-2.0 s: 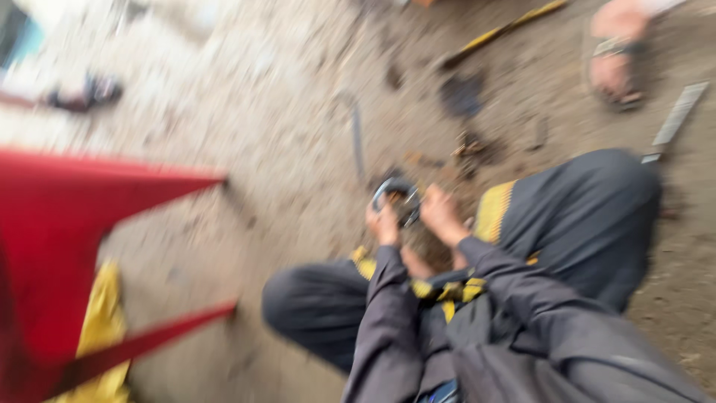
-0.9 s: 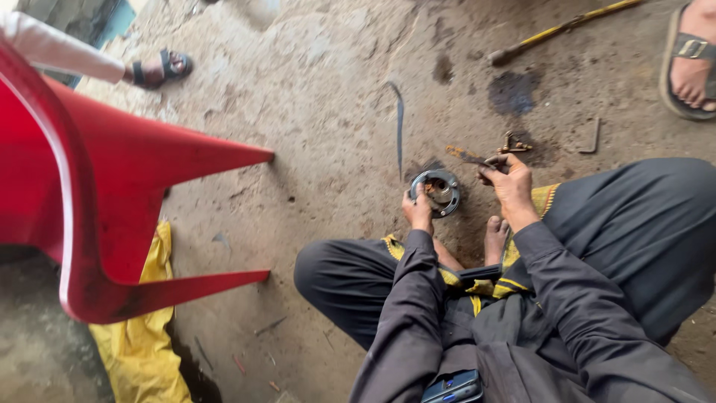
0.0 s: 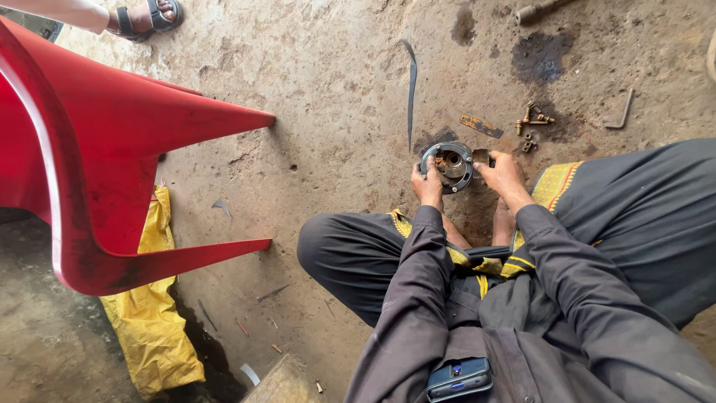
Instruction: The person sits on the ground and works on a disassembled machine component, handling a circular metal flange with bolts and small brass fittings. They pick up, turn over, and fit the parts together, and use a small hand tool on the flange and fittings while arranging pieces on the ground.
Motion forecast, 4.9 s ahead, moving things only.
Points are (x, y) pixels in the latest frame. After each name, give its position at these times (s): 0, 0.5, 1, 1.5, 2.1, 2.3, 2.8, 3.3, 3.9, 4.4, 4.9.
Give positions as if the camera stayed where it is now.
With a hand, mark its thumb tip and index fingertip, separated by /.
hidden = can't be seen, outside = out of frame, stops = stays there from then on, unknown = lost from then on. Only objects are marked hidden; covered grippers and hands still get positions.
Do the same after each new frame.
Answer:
small brown piece of sandpaper: (481, 157) (482, 156) (478, 160) (479, 160) (478, 153) (477, 151) (457, 135) (483, 152) (485, 145) (493, 139) (478, 151)
left hand: (429, 147)/(427, 153) (430, 148)/(426, 155) (430, 149)/(428, 155) (431, 148)/(427, 154) (431, 147)/(429, 154) (431, 147)/(428, 153) (433, 145)/(429, 152) (435, 144)/(431, 151) (425, 147)/(419, 147) (424, 140)/(434, 147) (429, 141)/(428, 136)
right hand: (472, 162)/(483, 158) (476, 162)/(480, 168) (477, 165)/(482, 168) (474, 162)/(481, 160) (476, 160)/(482, 156) (474, 157)/(480, 151) (459, 138)/(463, 128) (478, 156)/(487, 150) (479, 149)/(479, 150) (485, 143)/(488, 144) (474, 160)/(476, 162)

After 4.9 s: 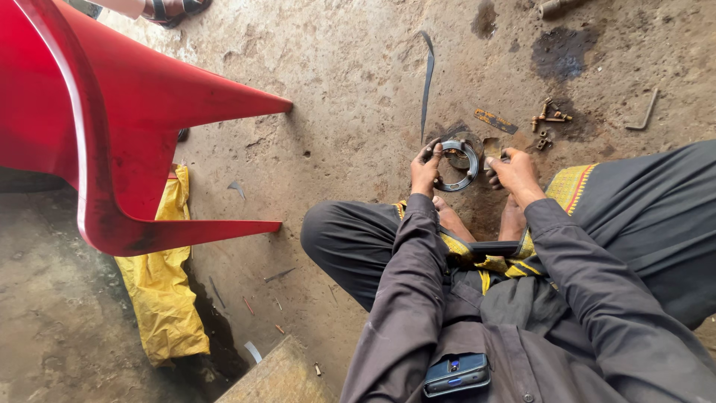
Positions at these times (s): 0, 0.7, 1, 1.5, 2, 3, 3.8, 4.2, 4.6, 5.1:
small brown piece of sandpaper: (492, 148) (491, 157) (490, 153) (490, 151) (488, 155) (492, 154) (488, 146) (485, 144) (489, 150) (476, 144)
left hand: (442, 135)/(443, 130) (449, 137)/(445, 130) (450, 139)/(447, 134) (451, 141)/(446, 136) (453, 143)/(449, 137) stops
right hand: (487, 157)/(490, 160) (486, 160)/(494, 163) (488, 159)/(497, 162) (488, 160)/(497, 160) (487, 159)/(497, 158) (489, 153)/(496, 150) (487, 152)/(496, 145) (483, 148)/(495, 148) (485, 154)/(493, 150) (481, 152)/(486, 148)

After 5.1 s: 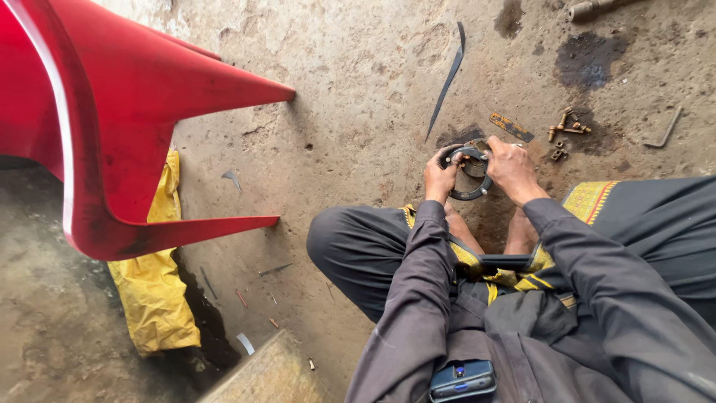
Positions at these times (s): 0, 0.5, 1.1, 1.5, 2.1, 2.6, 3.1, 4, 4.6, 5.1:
metal ring flange with bolts: (465, 172) (468, 172) (467, 173) (466, 166) (470, 154) (465, 162) (464, 153) (464, 157) stops
small brown piece of sandpaper: (484, 147) (482, 144) (467, 140) (521, 130) (500, 152) (491, 163) (505, 167) (497, 167) (499, 166) (502, 156)
left hand: (465, 147)/(462, 139) (465, 148)/(462, 140) (464, 148)/(457, 139) (469, 141)/(455, 128) (488, 150)/(452, 117) (450, 126)/(443, 130) (440, 128)/(440, 132) (443, 141)/(441, 131) stops
right hand: (489, 155)/(494, 151) (490, 153)/(492, 150) (476, 142)/(461, 135) (508, 126)/(513, 119) (492, 145)/(490, 138) (481, 160)/(477, 152) (506, 156)/(506, 151) (491, 161)/(493, 163) (489, 163)/(492, 165) (494, 153)/(500, 154)

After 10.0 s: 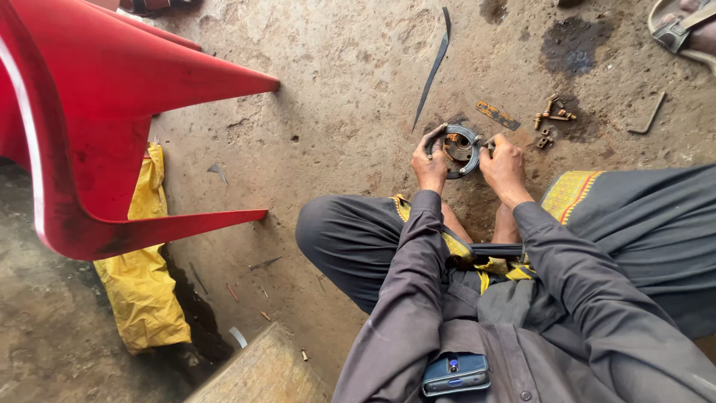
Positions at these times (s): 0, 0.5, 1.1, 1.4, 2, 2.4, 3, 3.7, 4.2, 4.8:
metal ring flange with bolts: (453, 151) (452, 154) (452, 156) (449, 155) (447, 134) (425, 128) (402, 144) (442, 150) (465, 155) (465, 150)
small brown piece of sandpaper: (488, 144) (481, 132) (475, 127) (468, 125) (544, 151) (538, 153) (523, 155) (542, 140) (521, 162) (527, 161)
left hand: (438, 134)/(440, 123) (436, 136)/(439, 123) (439, 137)/(441, 125) (437, 137)/(440, 125) (430, 115)/(430, 101) (436, 133)/(403, 95) (414, 151)/(383, 119) (395, 140)/(417, 136) (420, 145)/(444, 137) (419, 141)/(442, 121)
right hand: (481, 147)/(489, 148) (471, 135)/(479, 130) (464, 130)/(469, 121) (458, 129)/(463, 122) (524, 154)/(525, 151) (524, 152)/(526, 149) (512, 157)/(517, 155) (534, 148)/(536, 134) (526, 168)/(519, 154) (533, 168)/(526, 154)

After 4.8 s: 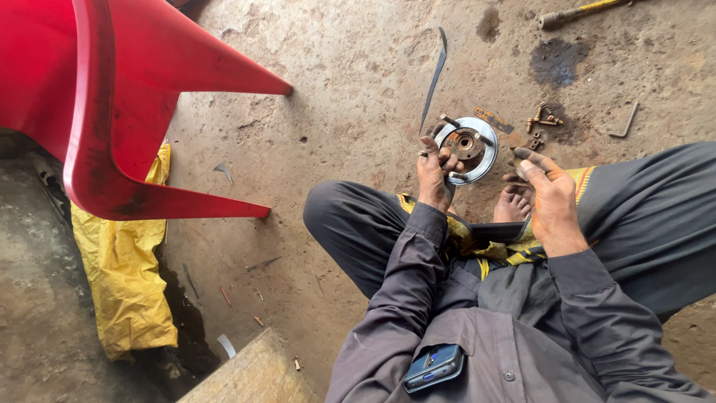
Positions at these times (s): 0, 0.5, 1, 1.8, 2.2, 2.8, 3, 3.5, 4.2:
small brown piece of sandpaper: (521, 160) (534, 159) (512, 169) (512, 174) (528, 155) (515, 158) (515, 153) (519, 138) (533, 125)
left hand: (423, 138)/(443, 125) (428, 140)/(449, 127) (434, 140)/(451, 129) (439, 141)/(449, 130) (440, 143)/(450, 133) (436, 145)/(447, 133) (437, 143)/(447, 132) (456, 152)/(451, 142) (458, 121)/(454, 115)
right hand: (527, 166)/(520, 154) (523, 170)/(540, 145) (505, 174)/(509, 168) (504, 171)/(525, 145) (514, 165)/(536, 140) (510, 159)/(522, 137) (508, 158)/(520, 136) (510, 143)/(528, 118) (529, 123)/(547, 99)

